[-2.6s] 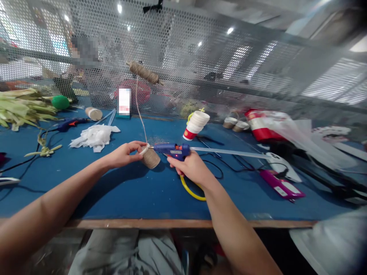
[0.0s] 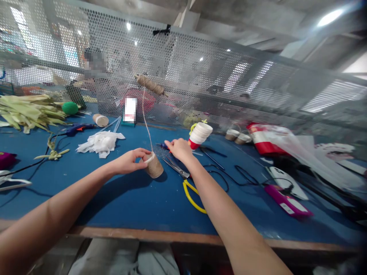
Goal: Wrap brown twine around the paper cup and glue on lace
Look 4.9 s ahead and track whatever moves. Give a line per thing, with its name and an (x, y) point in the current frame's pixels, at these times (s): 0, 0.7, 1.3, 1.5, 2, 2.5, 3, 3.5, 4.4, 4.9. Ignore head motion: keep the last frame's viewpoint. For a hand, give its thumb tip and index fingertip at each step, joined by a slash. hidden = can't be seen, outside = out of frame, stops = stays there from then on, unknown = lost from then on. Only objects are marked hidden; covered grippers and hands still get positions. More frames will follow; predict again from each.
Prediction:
twine-wrapped paper cup: (154, 166) (157, 168) (159, 169) (160, 169) (162, 169) (160, 168) (156, 169) (156, 168) (154, 169) (152, 168)
brown twine strand: (145, 121) (159, 115) (160, 116) (160, 117) (158, 117) (156, 117) (154, 116) (154, 116) (153, 117) (152, 119)
left hand: (148, 165)/(145, 166) (151, 166)/(147, 168) (153, 167)/(148, 170) (153, 166)/(149, 170) (153, 167)/(149, 170) (153, 169)/(150, 169) (154, 170)/(147, 169) (153, 170)/(146, 170) (155, 166)/(151, 167) (150, 164)/(148, 166)
right hand: (164, 141)/(169, 148) (164, 148)/(164, 150) (164, 148)/(165, 151) (165, 148)/(165, 151) (162, 150)/(164, 154) (162, 150)/(161, 155) (158, 151)/(159, 157) (158, 151)/(159, 157) (155, 155)/(156, 158) (153, 156)/(154, 159)

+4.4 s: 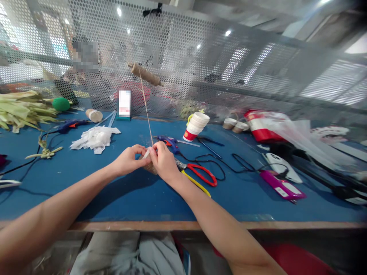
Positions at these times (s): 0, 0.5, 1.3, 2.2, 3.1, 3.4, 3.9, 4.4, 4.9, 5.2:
twine-wrapped paper cup: (150, 162) (148, 162) (150, 159) (145, 156) (147, 157) stops
blue hot glue gun: (170, 143) (170, 143) (169, 142) (173, 129) (171, 151) stops
left hand: (151, 160)/(147, 161) (146, 157)/(144, 160) (147, 157)/(145, 159) (142, 153)/(140, 155) (143, 155)/(140, 158) stops
right hand: (151, 148)/(152, 151) (149, 150)/(150, 152) (171, 147)/(173, 147) (166, 135)/(165, 138) (166, 159)/(171, 165) stops

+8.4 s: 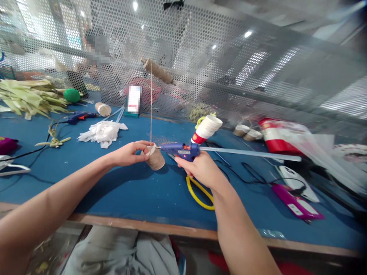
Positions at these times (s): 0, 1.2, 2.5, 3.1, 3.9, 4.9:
twine-wrapped paper cup: (155, 158) (155, 158) (155, 159) (156, 161) (160, 163) (162, 162)
blue hot glue gun: (185, 150) (183, 153) (187, 140) (175, 145) (179, 144) (179, 144)
brown twine strand: (151, 107) (151, 107) (151, 107) (151, 107) (165, 106) (163, 106)
left hand: (149, 157)/(146, 159) (150, 157)/(146, 160) (150, 157)/(146, 160) (150, 159)/(147, 161) (153, 160)/(149, 163) (154, 164)/(151, 164)
right hand: (176, 158)/(183, 166) (173, 162)/(178, 168) (179, 147)/(182, 148) (172, 137)/(178, 144) (165, 143)/(167, 147) (166, 142)/(164, 149)

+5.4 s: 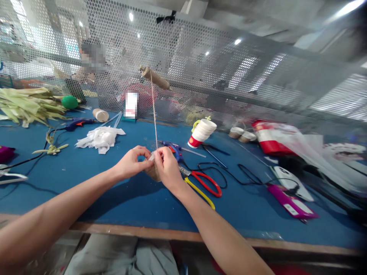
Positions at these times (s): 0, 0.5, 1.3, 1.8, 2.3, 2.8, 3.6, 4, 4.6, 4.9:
twine-wrapped paper cup: (153, 169) (156, 169) (152, 224) (155, 163) (153, 164) (153, 161) (149, 162) stops
blue hot glue gun: (174, 149) (174, 149) (174, 149) (174, 149) (173, 149) (182, 134) (175, 160) (174, 161) stops
brown twine strand: (154, 114) (152, 116) (147, 131) stops
left hand: (154, 161)/(150, 163) (152, 164)/(150, 164) (151, 206)/(148, 198) (150, 160)/(146, 161) (148, 162)/(145, 164) (147, 162)/(144, 164) (143, 161)/(140, 161) stops
right hand: (156, 152)/(156, 157) (156, 141)/(156, 146) (153, 192)/(158, 195) (158, 134)/(156, 129) (175, 154)/(177, 155) (181, 142)/(183, 143) (167, 166)/(168, 170) stops

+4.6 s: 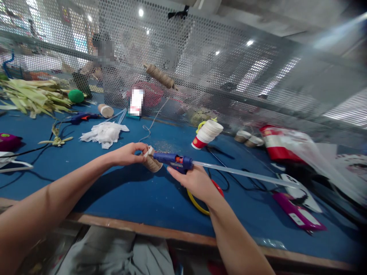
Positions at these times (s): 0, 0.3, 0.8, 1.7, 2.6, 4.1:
blue hot glue gun: (178, 161) (178, 162) (183, 158) (183, 159) (185, 156) (187, 157)
right hand: (170, 167)/(170, 169) (170, 167)/(169, 167) (174, 165)/(174, 169) (174, 167)/(175, 170) (175, 162)/(178, 169) (175, 165)/(181, 173)

